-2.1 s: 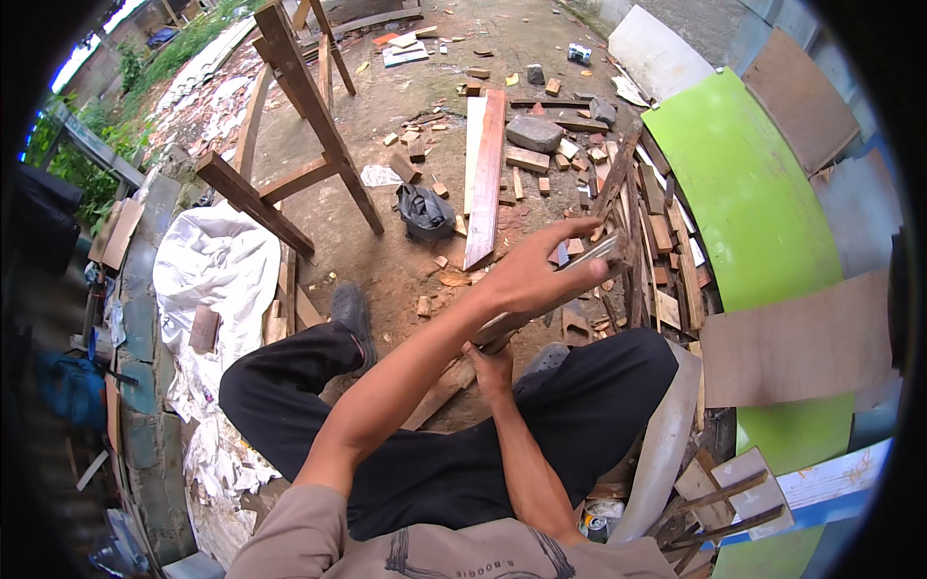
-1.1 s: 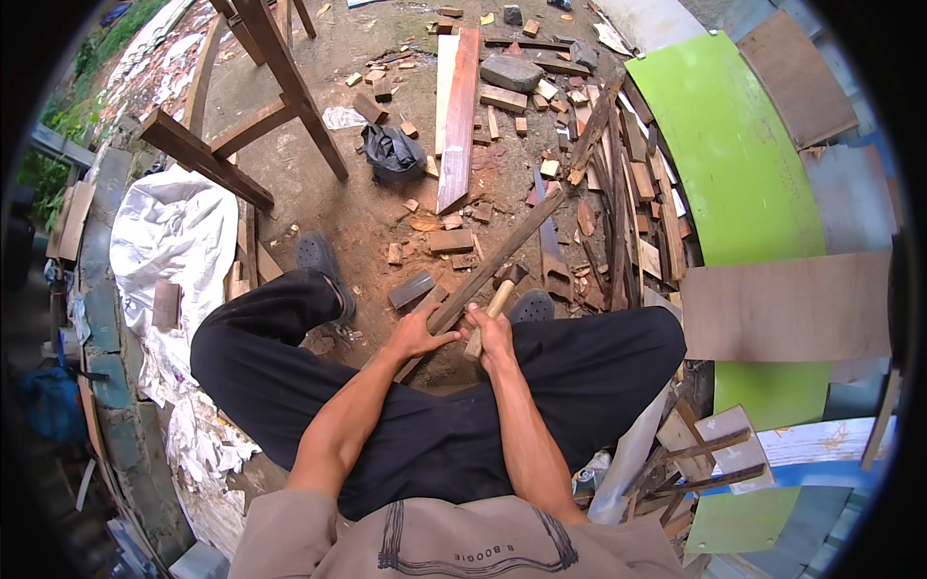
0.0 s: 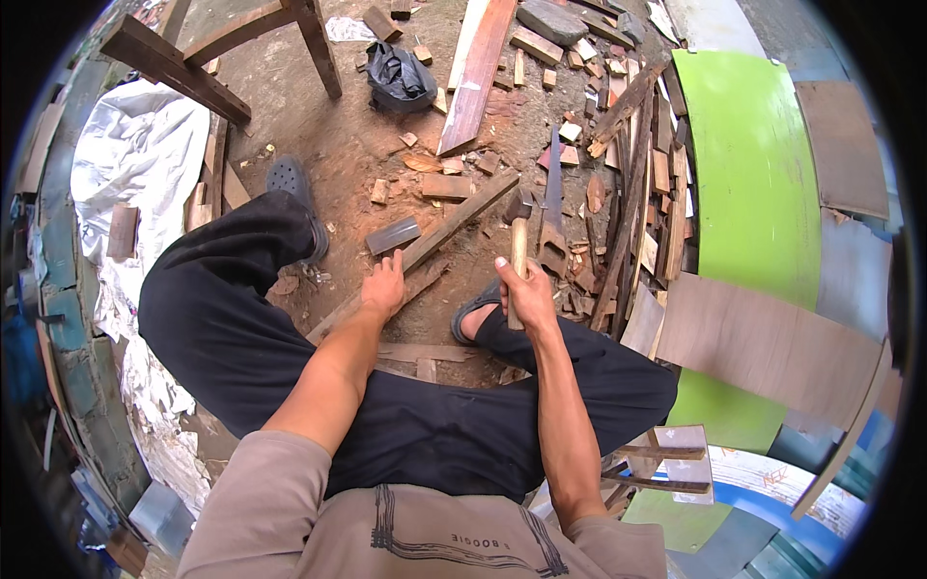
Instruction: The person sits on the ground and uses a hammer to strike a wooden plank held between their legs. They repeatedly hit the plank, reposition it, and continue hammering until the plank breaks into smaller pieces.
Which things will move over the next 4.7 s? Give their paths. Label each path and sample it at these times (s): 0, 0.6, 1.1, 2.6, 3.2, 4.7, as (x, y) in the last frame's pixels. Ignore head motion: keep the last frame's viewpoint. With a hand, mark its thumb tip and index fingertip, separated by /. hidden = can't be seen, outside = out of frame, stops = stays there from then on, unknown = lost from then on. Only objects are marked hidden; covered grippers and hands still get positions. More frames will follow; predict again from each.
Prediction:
claw hammer with wooden handle: (519, 253) (492, 232) (486, 223) (492, 248) (517, 243) (509, 249)
right hand: (499, 260)/(503, 275) (481, 261)/(490, 272) (469, 243)/(483, 253) (488, 270)/(496, 272) (499, 267)/(505, 269) (495, 273)/(502, 281)

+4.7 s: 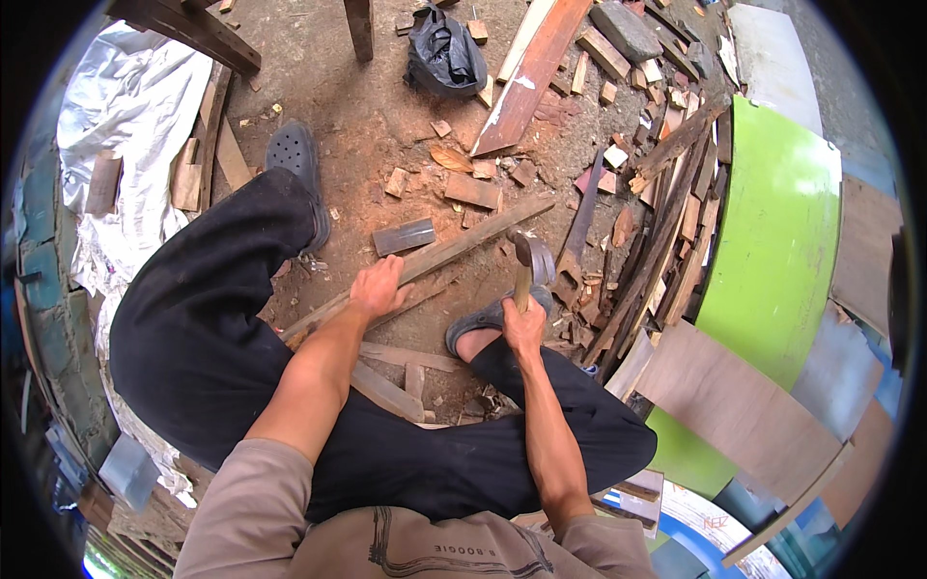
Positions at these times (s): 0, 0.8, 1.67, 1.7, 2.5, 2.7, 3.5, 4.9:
long weathered wooden plank: (420, 263) (420, 261) (419, 271) (420, 270) (418, 249) (417, 248) (416, 284) (414, 294)
claw hammer with wooden handle: (526, 275) (493, 286) (521, 306) (502, 292) (512, 281) (511, 278) (513, 275) (482, 265)
left hand: (410, 287)/(400, 267) (411, 287)/(399, 268) (413, 293)/(400, 275) (413, 293)/(400, 275) (407, 272)/(382, 241) (405, 271)/(381, 245) (413, 305)/(402, 281) (400, 306)/(413, 279)
right hand: (506, 299)/(511, 306) (485, 313)/(490, 319) (493, 308)/(494, 318) (490, 310)/(492, 319) (494, 305)/(496, 315) (494, 304)/(495, 313) (493, 300)/(495, 315) (476, 295)/(484, 302)

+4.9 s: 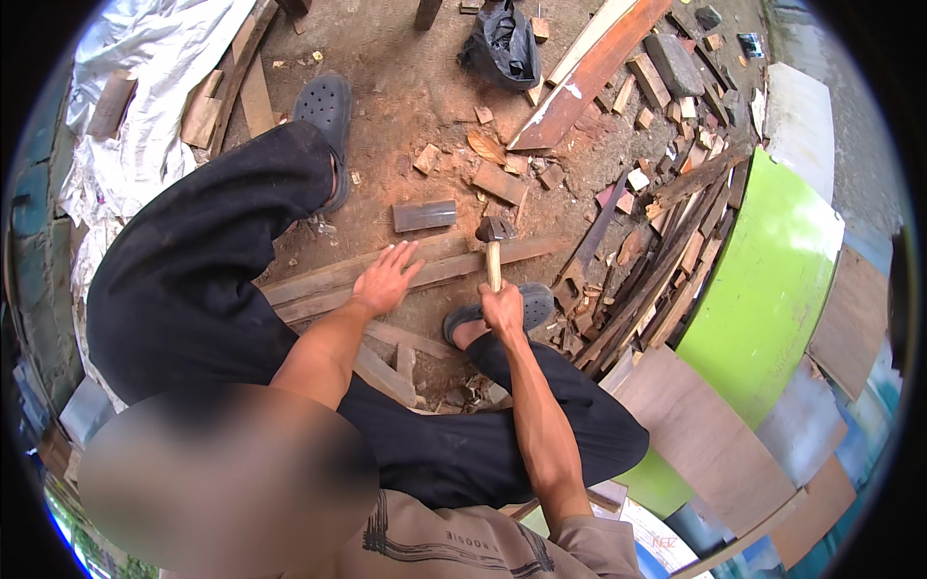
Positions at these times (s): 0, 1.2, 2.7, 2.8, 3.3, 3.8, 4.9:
long weathered wooden plank: (420, 275) (422, 275) (442, 197) (452, 185) (552, 185) (608, 260) (590, 261)
claw hammer with wooden handle: (494, 258) (499, 266) (626, 288) (629, 287) (643, 292) (647, 295) (626, 279)
left hand: (403, 284)/(421, 259) (400, 285)/(421, 262) (411, 205)/(395, 220) (416, 195)/(400, 217) (501, 190)/(464, 212) (559, 259)/(528, 257) (623, 269)/(599, 226)
right hand: (484, 286)/(489, 295) (493, 298)/(498, 301) (606, 286)/(590, 299) (606, 286)/(591, 298) (623, 291)/(596, 300) (643, 294)/(605, 277) (598, 292)/(581, 286)

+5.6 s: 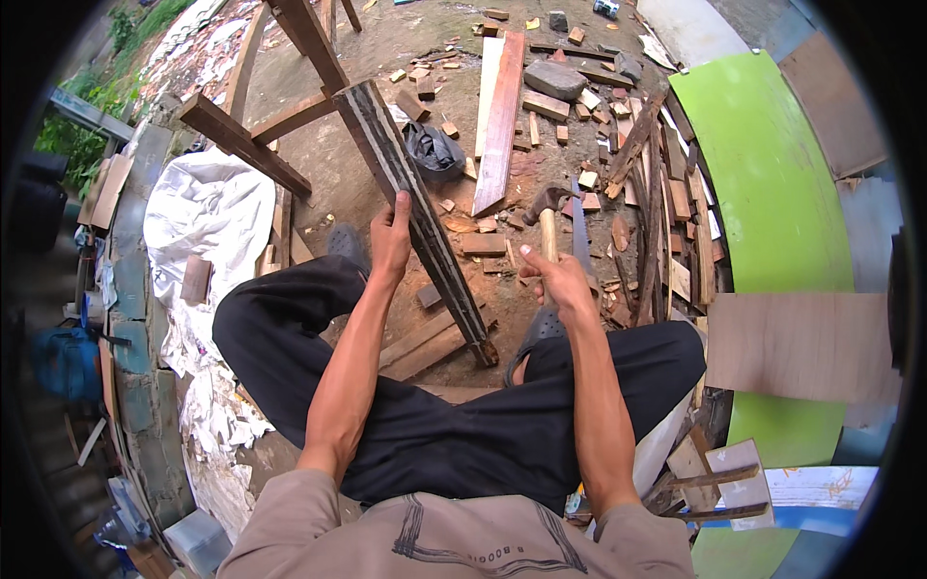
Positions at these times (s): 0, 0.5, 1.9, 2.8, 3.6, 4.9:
long weathered wooden plank: (420, 224) (407, 239) (426, 236) (411, 236) (528, 245) (443, 312)
claw hammer with wooden handle: (547, 234) (507, 219) (476, 191) (533, 238) (575, 240) (539, 265)
left hand: (402, 195)/(416, 213) (365, 206)/(426, 240) (369, 182)/(434, 184) (361, 132)/(409, 150) (493, 257)/(481, 250) (405, 342)/(408, 315)
right hand: (524, 250)/(530, 267) (480, 255)/(492, 258) (438, 244)/(454, 228) (506, 259)/(521, 260) (543, 227)/(560, 218) (521, 270)/(532, 278)

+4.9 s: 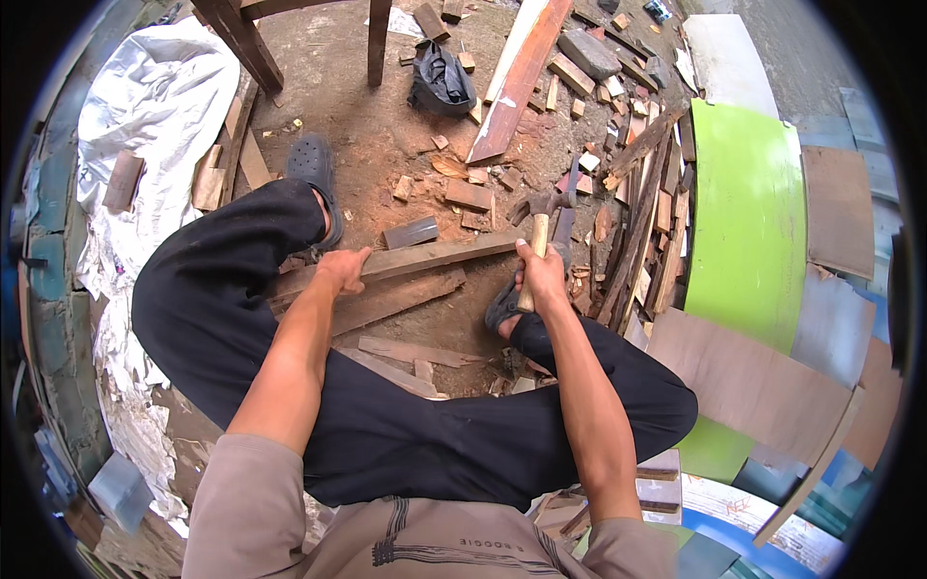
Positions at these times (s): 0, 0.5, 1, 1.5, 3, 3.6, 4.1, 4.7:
long weathered wooden plank: (406, 259) (390, 264) (395, 276) stops
claw hammer with wooden handle: (537, 243) (493, 239) (505, 251) (504, 252) (491, 261) stops
left hand: (357, 287)/(364, 256) (355, 291)/(361, 258) (365, 289)/(376, 264) (370, 298)/(365, 263) stops
right hand: (517, 243)/(525, 253) (484, 255)/(497, 256) (493, 266)/(502, 269) (495, 262)/(507, 263) (494, 278)/(497, 276) (489, 280)/(494, 275) (491, 284)/(494, 280) (494, 286)/(496, 283)

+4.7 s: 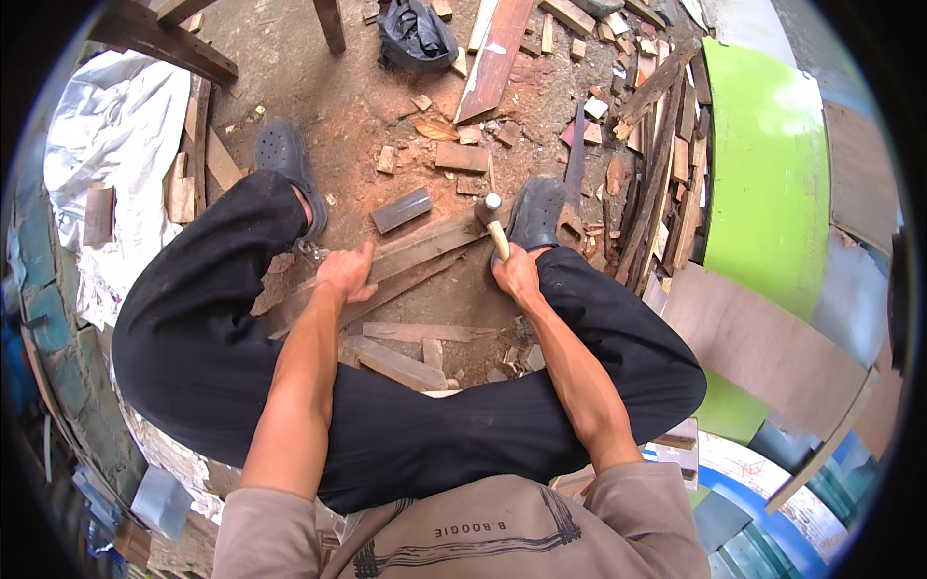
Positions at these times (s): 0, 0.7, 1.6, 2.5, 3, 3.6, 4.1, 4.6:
claw hammer with wooden handle: (497, 232) (498, 225) (490, 248) (542, 204) (540, 209) (543, 217) (527, 232) (504, 245)
right hand: (501, 256)/(503, 251) (492, 248)/(500, 245) (488, 262)/(496, 259) (515, 218)/(523, 222) (514, 226)/(522, 229) (514, 228)/(517, 238) (502, 244)/(505, 253) (488, 263)/(494, 267)

